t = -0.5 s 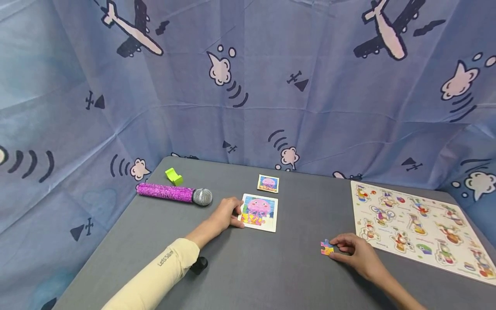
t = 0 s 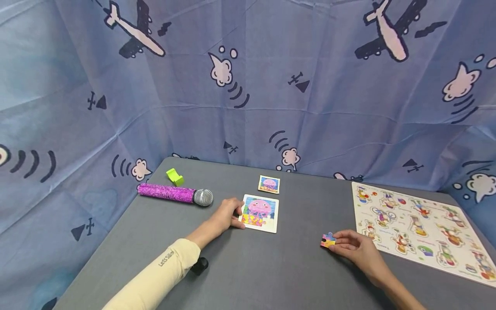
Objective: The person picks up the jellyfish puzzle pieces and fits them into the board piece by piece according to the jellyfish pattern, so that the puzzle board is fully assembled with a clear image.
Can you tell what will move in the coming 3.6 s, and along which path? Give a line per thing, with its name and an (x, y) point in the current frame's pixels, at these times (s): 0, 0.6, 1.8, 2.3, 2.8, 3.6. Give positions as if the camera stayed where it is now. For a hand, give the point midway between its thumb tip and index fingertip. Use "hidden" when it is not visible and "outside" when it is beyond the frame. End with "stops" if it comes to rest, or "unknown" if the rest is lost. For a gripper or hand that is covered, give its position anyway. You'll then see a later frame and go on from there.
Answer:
small colorful jigsaw piece: (328, 240) (314, 231) (273, 219) (270, 222) stops
left hand: (252, 220) (252, 221) (253, 220) (252, 221) (253, 220) (258, 204)
right hand: (339, 241) (326, 231) (286, 218) (280, 223) (279, 223) (307, 201)

